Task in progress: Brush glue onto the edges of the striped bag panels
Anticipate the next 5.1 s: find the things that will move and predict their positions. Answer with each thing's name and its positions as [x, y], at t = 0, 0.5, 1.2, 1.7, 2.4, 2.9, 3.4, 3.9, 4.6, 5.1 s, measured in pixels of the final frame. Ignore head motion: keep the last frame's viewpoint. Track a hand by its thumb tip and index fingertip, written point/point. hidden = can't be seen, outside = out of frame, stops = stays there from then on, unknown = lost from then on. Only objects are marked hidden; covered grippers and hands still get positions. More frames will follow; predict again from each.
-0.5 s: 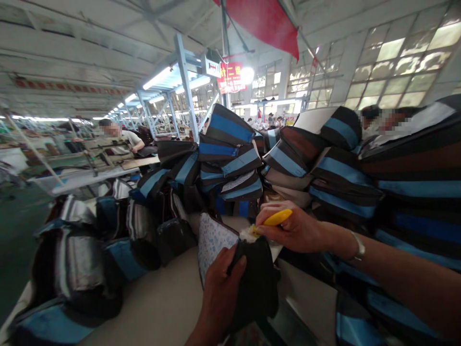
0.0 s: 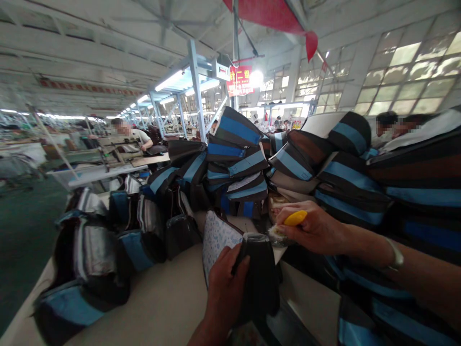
dark bag with blue floral lining: [241, 267] [241, 264] [230, 272] [195, 298] [193, 318] [193, 312] outside outside outside outside
yellow-handled glue brush: [290, 222] [274, 224] [285, 213] [227, 309] [207, 258] [203, 295] [243, 260] [233, 269] outside outside
left hand: [246, 257]/[248, 253] [253, 265]/[259, 260] [229, 281]/[229, 273] [183, 310]/[178, 288] [182, 292]/[191, 294] [181, 301]/[191, 291] outside [225, 329]/[195, 327] outside outside
right hand: [277, 227]/[281, 234] [268, 227]/[274, 233] [280, 206]/[282, 212] [229, 278]/[228, 291] [205, 264]/[195, 271] [201, 300]/[187, 306] [252, 247]/[254, 252] [236, 262]/[243, 275] outside outside

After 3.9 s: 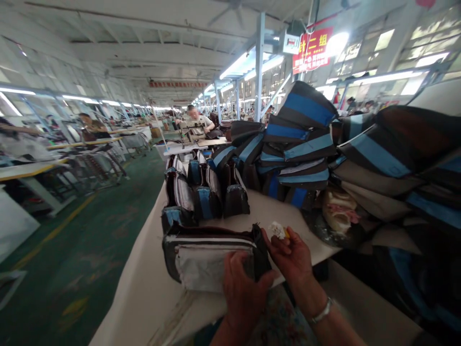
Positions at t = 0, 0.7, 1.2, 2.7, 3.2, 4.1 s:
dark bag with blue floral lining: [215, 259] [208, 286] [202, 298] [197, 302] outside outside
yellow-handled glue brush: [282, 233] [274, 252] [248, 279] [235, 288] [255, 310] [223, 276]
left hand: [269, 272]/[247, 258] [229, 295]/[230, 288] [218, 305]/[222, 302] [223, 343]/[231, 332] [188, 285]/[181, 284] [187, 331]/[197, 326]
right hand: [287, 227]/[292, 240] [265, 246]/[266, 254] [245, 288]/[243, 297] [232, 284]/[240, 293] [263, 275]/[260, 292] [214, 268]/[216, 276]

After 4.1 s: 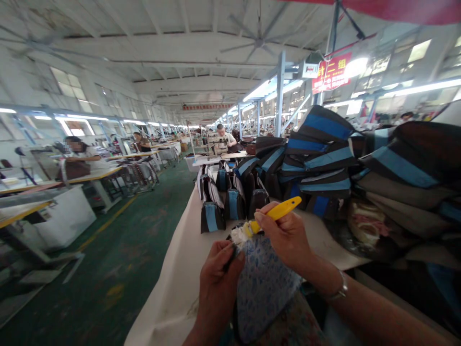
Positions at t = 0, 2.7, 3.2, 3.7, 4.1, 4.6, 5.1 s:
dark bag with blue floral lining: [259, 284] hidden hidden hidden [181, 236] stops
yellow-handled glue brush: [265, 220] [332, 240] [302, 249] [292, 256] [284, 261] [271, 278] [254, 287]
right hand: [260, 214]/[260, 221] [329, 238]/[331, 239] [307, 233]/[305, 242] [301, 238]/[296, 247] [291, 251]/[287, 255] [272, 274]/[271, 271] [251, 286]/[248, 278]

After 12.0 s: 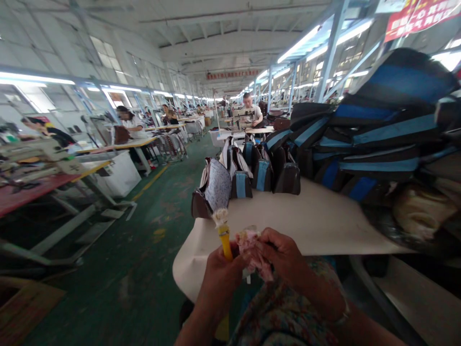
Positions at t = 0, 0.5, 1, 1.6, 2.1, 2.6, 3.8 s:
yellow-handled glue brush: [225, 244] [224, 241] [222, 235] [222, 238] [231, 244] [241, 244] [244, 206]
pink rag: [254, 252] [253, 244] [249, 242] [257, 243] [259, 250] [262, 263] [256, 235]
left hand: [254, 253]/[250, 253] [244, 248]/[239, 250] [236, 234]/[236, 246] [244, 237]/[238, 242] [255, 244]/[251, 241] [264, 251]/[261, 244] [260, 217]/[258, 220]
right hand: [257, 243]/[264, 255] [260, 227]/[264, 237] [259, 266]/[259, 242] [270, 249]/[268, 252] [262, 253]/[264, 258] [266, 251]/[263, 263] [297, 195]/[298, 202]

